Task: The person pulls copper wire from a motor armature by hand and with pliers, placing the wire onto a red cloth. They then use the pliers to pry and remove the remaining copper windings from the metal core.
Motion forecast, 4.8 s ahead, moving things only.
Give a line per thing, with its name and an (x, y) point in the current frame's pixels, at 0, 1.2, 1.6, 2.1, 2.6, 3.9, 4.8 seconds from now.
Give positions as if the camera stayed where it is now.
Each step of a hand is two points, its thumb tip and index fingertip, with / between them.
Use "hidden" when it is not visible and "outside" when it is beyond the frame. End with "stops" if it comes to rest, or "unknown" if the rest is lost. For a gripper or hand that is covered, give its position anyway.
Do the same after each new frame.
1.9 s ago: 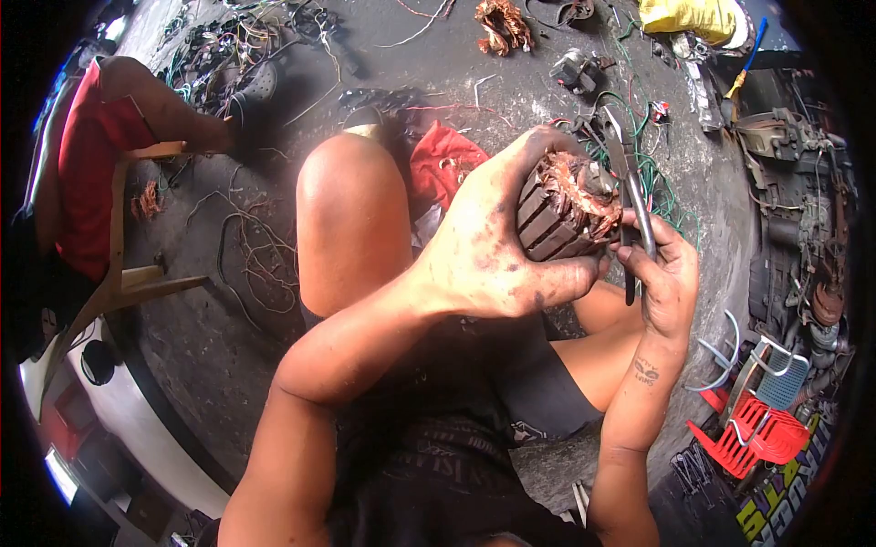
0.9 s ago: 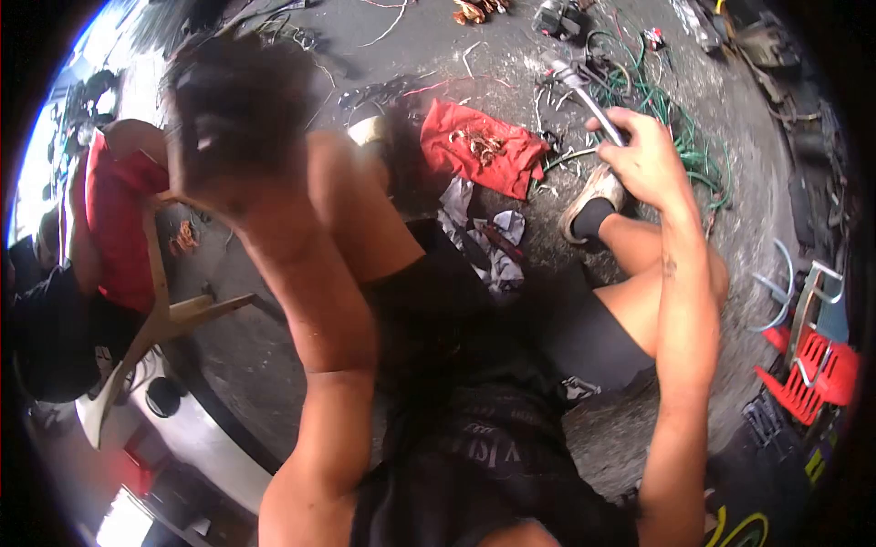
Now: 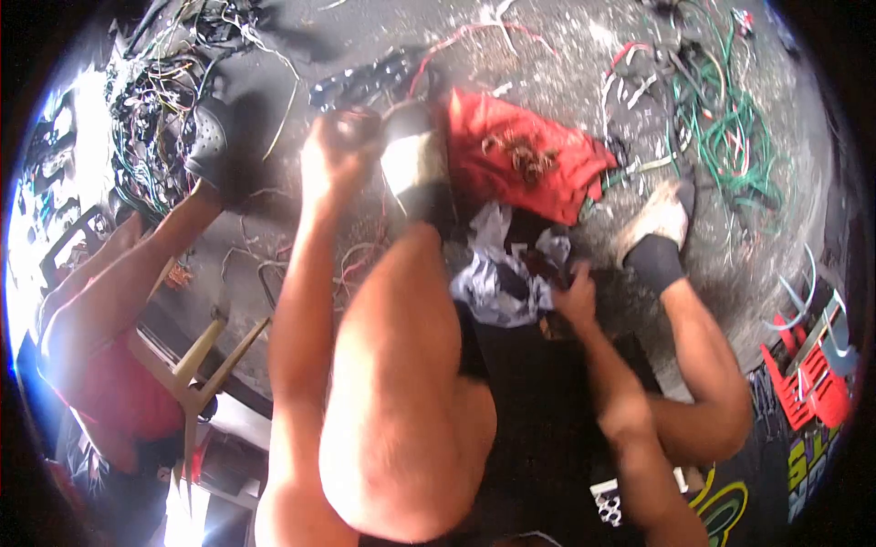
motor armature with copper windings: (352, 129) (374, 100) (366, 104) (354, 116) stops
metal pliers: (546, 269) (566, 208) (441, 112) (416, 84) (399, 88) (472, 143) (501, 158)
black-handled screwdriver: hidden (536, 244) (419, 173) (395, 151) (391, 150) (411, 114) (404, 99)
left hand: (378, 133)/(353, 113) (381, 114)/(374, 95) (363, 97)/(353, 88) (417, 185)/(413, 150) (423, 176)/(407, 150) (442, 143)/(429, 104) (430, 121)/(418, 86)
right hand: (550, 278)/(571, 259) (533, 258)/(549, 233) (415, 151)/(434, 145) (399, 119)/(417, 125) (392, 116)/(399, 129) (472, 175)/(492, 167) (476, 170)/(493, 165)

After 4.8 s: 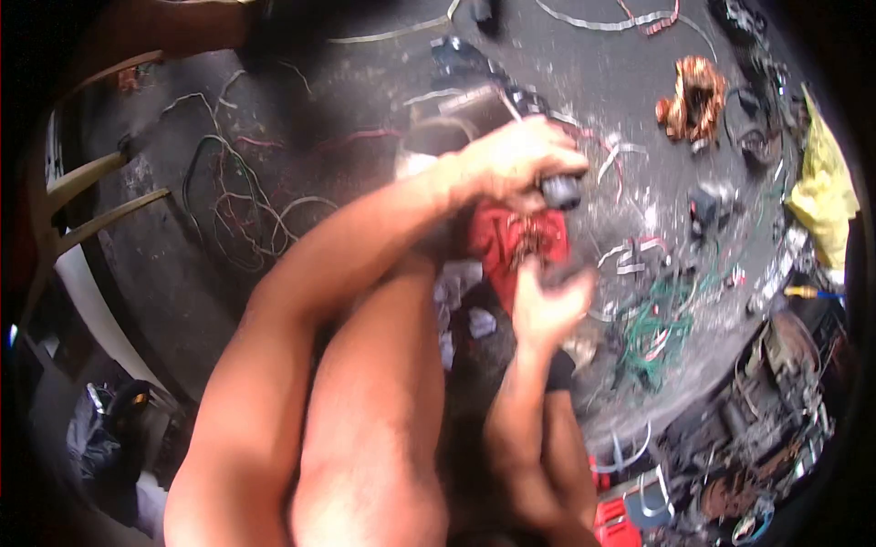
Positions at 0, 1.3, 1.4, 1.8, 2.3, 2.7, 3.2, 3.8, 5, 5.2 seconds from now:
metal pliers: (561, 271) (661, 444) (549, 195) (687, 319) (646, 304) (732, 345) (611, 238) (619, 245) (575, 240) (574, 235)
black-handled screwdriver: (542, 157) (550, 141) (549, 120) (572, 169) (545, 151) (555, 148) (524, 128) (548, 161) (515, 191) (432, 78)
left hand: (540, 193)/(565, 165) (559, 171)/(576, 140) (556, 166)/(574, 137) (584, 196)/(596, 174) (562, 181)/(574, 157) (564, 170)/(581, 143) (546, 154)/(550, 128) (560, 189)/(575, 160) (525, 226)/(542, 197) (483, 104)/(464, 77)
right hand: (532, 259)/(551, 270) (644, 363)/(653, 350) (554, 275)/(574, 262) (602, 293)/(653, 300) (569, 296)/(616, 291) (665, 324)/(709, 320) (535, 256)/(579, 234) (550, 271)/(589, 252) (525, 265)/(547, 251) (523, 262)/(545, 250)

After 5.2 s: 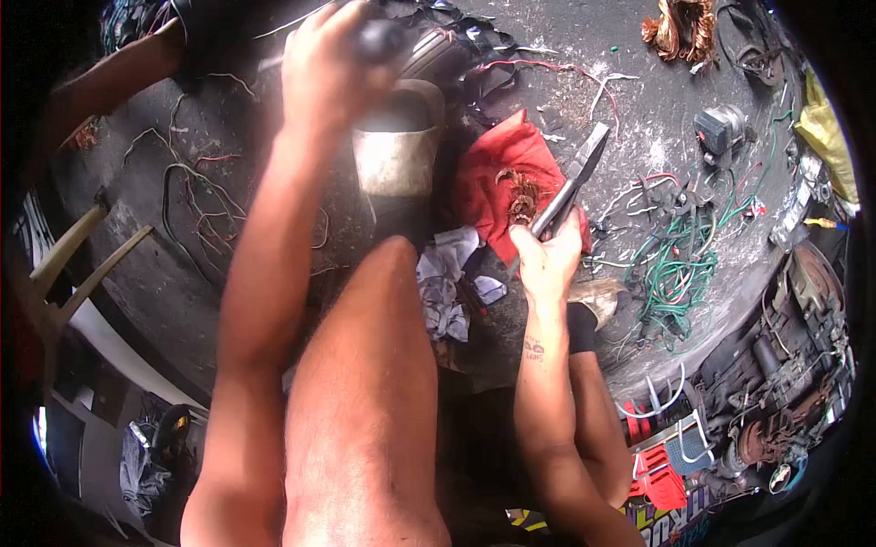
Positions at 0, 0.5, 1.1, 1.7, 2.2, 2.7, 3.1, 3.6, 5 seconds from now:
motor armature with copper windings: (433, 55) (441, 58) (416, 63) stops
metal pliers: (571, 185) (570, 193) (569, 178) (561, 190) (561, 191) (711, 513) (605, 206) (561, 213) (566, 202)
black-handled screwdriver: (356, 44) (419, 93) (498, 171) (502, 141) (500, 137) (507, 123) (498, 122) (487, 141) (502, 123)
left hand: (424, 56)/(394, 32) (434, 76)/(420, 43) (509, 204)/(535, 185) (511, 177)/(535, 148) (506, 175)/(531, 142) (523, 163)/(538, 122) (502, 169)/(531, 125) (494, 181)/(519, 144) (514, 168)/(543, 125)
right hand: (518, 224)/(542, 207) (517, 229)/(541, 211) (513, 220)/(534, 207) (509, 235)/(531, 210) (508, 238)/(533, 201) (670, 382)/(707, 403) (524, 238)/(577, 201) (501, 260)/(548, 214) (510, 246)/(554, 210)

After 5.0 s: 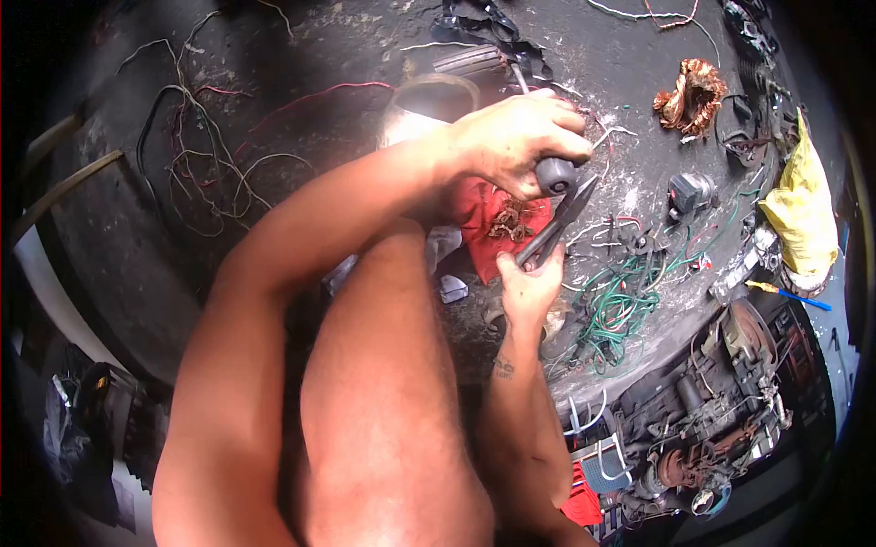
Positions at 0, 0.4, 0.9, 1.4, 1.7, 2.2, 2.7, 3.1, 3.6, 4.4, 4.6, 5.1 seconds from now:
metal pliers: (558, 223) (593, 234) (584, 215) (575, 232) (576, 230) (720, 260) (624, 136) (682, 216) (652, 222) (583, 218) (570, 228) (554, 212)
black-handled screwdriver: (543, 145) (540, 136) (541, 104) (541, 145) (548, 132) (598, 90) (591, 72) (564, 148) (570, 130) (567, 166) (567, 124) (560, 102)
left hand: (540, 184)/(579, 158) (535, 169)/(564, 140) (536, 148)/(572, 118) (546, 178)/(571, 153) (560, 168)/(577, 143) (612, 121)/(618, 90) (611, 107)/(619, 67) (569, 177)/(589, 153) (579, 158)/(596, 133) (568, 195)/(597, 189) (577, 163)/(604, 164) (485, 91)/(461, 48)
right hand: (502, 251)/(544, 227) (525, 260)/(567, 245) (509, 217)/(541, 213) (515, 250)/(550, 228) (514, 249)/(547, 228) (652, 257)/(702, 242) (615, 214)/(629, 183) (616, 248)/(654, 229) (588, 258)/(621, 245) (560, 227)/(573, 216) (536, 248)/(548, 241) (521, 235)/(536, 226)

